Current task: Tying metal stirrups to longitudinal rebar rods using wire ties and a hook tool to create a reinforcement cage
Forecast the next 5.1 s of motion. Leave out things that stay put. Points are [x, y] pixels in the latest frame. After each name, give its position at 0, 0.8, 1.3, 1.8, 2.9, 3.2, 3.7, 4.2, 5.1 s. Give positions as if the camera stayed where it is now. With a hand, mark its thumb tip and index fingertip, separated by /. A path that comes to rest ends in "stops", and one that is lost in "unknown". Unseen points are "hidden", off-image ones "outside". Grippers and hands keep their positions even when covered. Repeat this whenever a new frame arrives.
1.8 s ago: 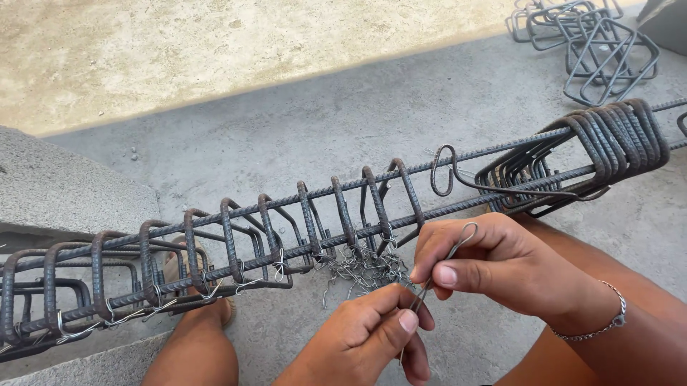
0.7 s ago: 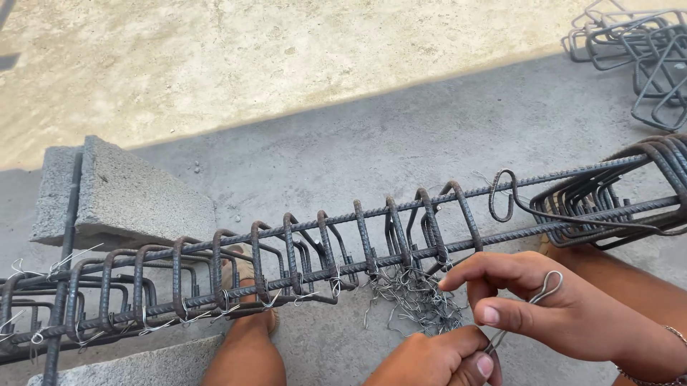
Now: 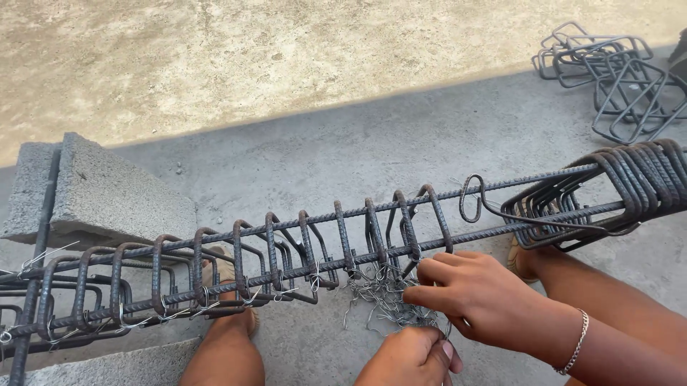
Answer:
folded wire tie: [447, 330] [474, 336] hidden hidden hidden hidden hidden hidden hidden
left hand: [442, 347]/[452, 374] [449, 351]/[449, 351] [445, 353]/[450, 363] [454, 359]/[441, 365] [444, 351]/[411, 346] [443, 361]/[413, 351] [443, 363]/[409, 352] [445, 365]/[412, 355] [446, 374]/[421, 356]
right hand: [439, 307]/[418, 300] [456, 311]/[419, 300] [436, 344]/[400, 338] [430, 363]/[445, 362] [445, 218]/[435, 190] [437, 216]/[431, 180] [434, 217]/[428, 180] [434, 218]/[425, 181] [427, 223]/[420, 183]

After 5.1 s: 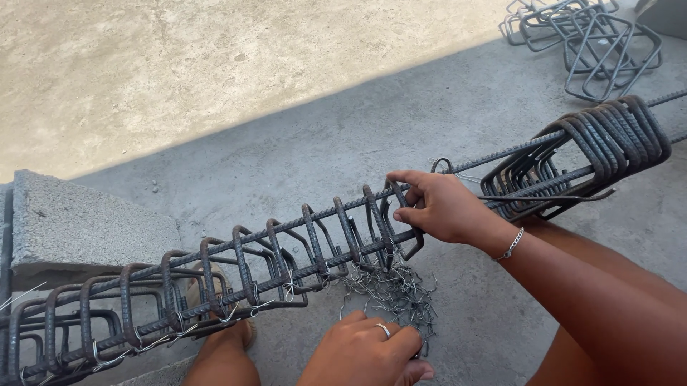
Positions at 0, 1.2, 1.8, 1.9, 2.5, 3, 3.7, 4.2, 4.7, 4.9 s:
left hand: [430, 374]/[404, 358] [423, 379]/[400, 361] [424, 377]/[402, 358] [424, 376]/[402, 361] [417, 359]/[401, 348] [405, 308]/[394, 308] [413, 309]/[401, 314] [409, 324]/[399, 321] stops
right hand: [400, 218]/[390, 177] [402, 213]/[396, 175] [402, 215]/[392, 177] [402, 216]/[392, 178] [426, 199]/[415, 175] [455, 191]/[447, 165] [402, 209]/[396, 172] stops

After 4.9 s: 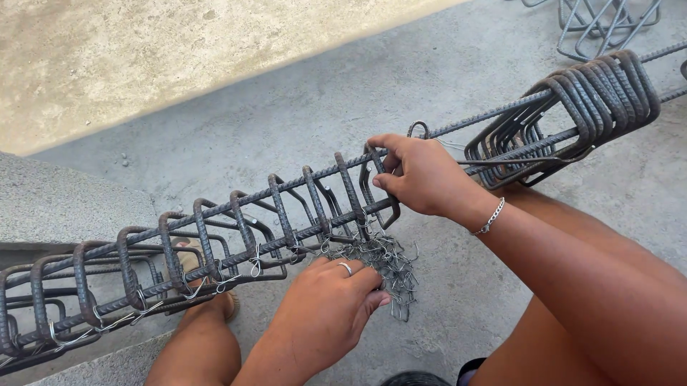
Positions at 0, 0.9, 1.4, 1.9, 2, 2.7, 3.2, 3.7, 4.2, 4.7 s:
steel hook tool with loop handle: [494, 162] [492, 151] [477, 160] [485, 157] [488, 161] [558, 199] [533, 205] [536, 185] [529, 184] [484, 275]
folded wire tie: hidden hidden hidden [398, 199] [402, 208] [416, 203] [417, 206] [416, 207] [412, 201] [409, 201]
left hand: [384, 298]/[372, 296] [378, 215]/[369, 221] [391, 203]/[384, 204] [402, 239]/[404, 239] [400, 246]/[407, 241] [408, 235]/[408, 234] [407, 230]/[410, 232] [405, 231]/[408, 233] [404, 225]/[408, 230] [396, 219]/[406, 224]
right hand: [381, 182]/[371, 144] [432, 145]/[427, 119] [433, 160]/[432, 140] [419, 169]/[414, 114] [420, 161]/[416, 105] [612, 235]/[649, 236] [667, 153]/[640, 131] [681, 98]/[654, 88] [671, 119]/[634, 126] outside

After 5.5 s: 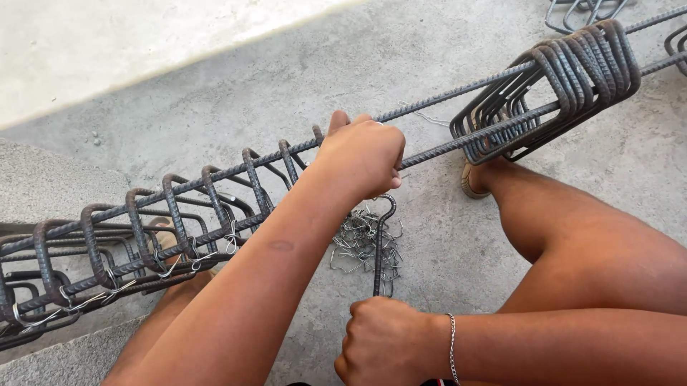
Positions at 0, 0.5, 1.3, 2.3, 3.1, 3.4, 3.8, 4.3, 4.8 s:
steel hook tool with loop handle: [377, 284] [372, 278] [364, 267] [412, 266] [404, 265] [402, 263] [410, 265] [409, 266] [408, 271]
rectangular steel stirrup: hidden hidden hidden [347, 162] [348, 152] [354, 152] [350, 156] [359, 153] [358, 156]
rectangular steel stirrup: [320, 137] [320, 137] hidden [333, 194] [334, 184] [336, 183] [329, 178] [337, 178] [338, 174]
left hand: [392, 185]/[390, 168] [404, 158]/[395, 140] [387, 160]/[407, 132] [327, 139]/[327, 110] [321, 124]/[330, 116] [331, 128]/[335, 109] [333, 117]/[333, 110] [342, 116]/[348, 107] [341, 115]/[351, 105]
right hand: [361, 371]/[370, 359] [333, 370]/[349, 360] [310, 333]/[315, 327] [377, 325]/[387, 322] [374, 335]/[384, 328] [369, 333]/[379, 325] [376, 327]/[386, 321] [380, 324]/[387, 322] [372, 318]/[386, 315]

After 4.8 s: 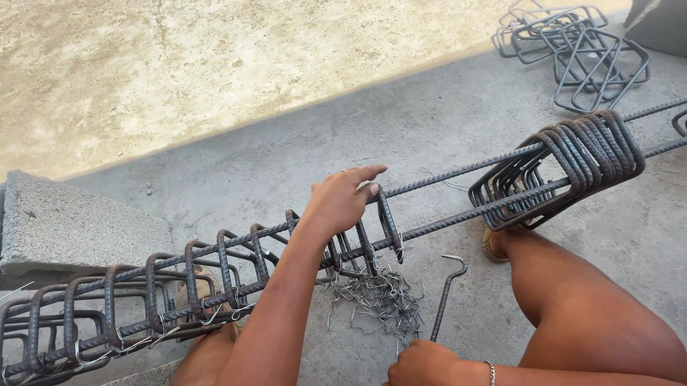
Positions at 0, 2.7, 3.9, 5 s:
steel hook tool with loop handle: [435, 335] hidden [461, 194] [453, 200]
left hand: [374, 186]/[383, 175] [349, 252]/[351, 246] [359, 228]/[362, 201] [378, 221]/[382, 217]

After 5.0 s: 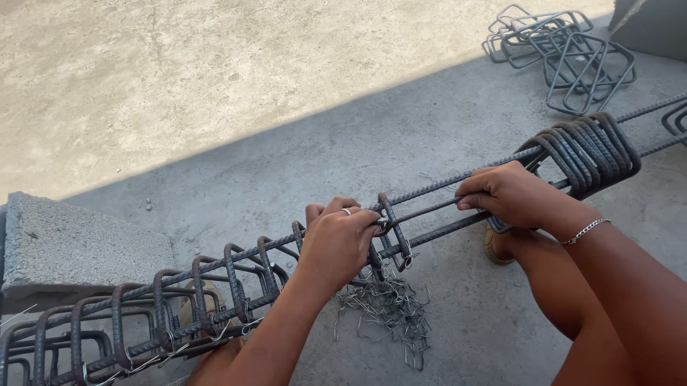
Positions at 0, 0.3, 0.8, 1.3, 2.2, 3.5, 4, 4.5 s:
steel hook tool with loop handle: [445, 204] [445, 191] [447, 190] [455, 192] [452, 229] [501, 188] [513, 185] [498, 190]
rectangular steel stirrup: [395, 232] [395, 232] [395, 232] [395, 232] [395, 232] [395, 232] [381, 226] [388, 228]
rectangular steel stirrup: [372, 252] [361, 241] [361, 241] [361, 241] [361, 241] [365, 257] [360, 257] [366, 260]
left hand: [373, 227]/[377, 223] [369, 233]/[372, 214] [330, 234]/[332, 200] [307, 235]/[310, 207] [318, 243]/[322, 212] [366, 211]/[364, 200] [364, 214]/[363, 191] [351, 222]/[368, 192]
right hand: [464, 205]/[461, 204] [461, 191]/[458, 188] [480, 190]/[473, 179] [497, 189]/[483, 181] [494, 222]/[478, 212] [543, 184]/[540, 174] [553, 181]/[545, 172] [533, 187]/[533, 182]

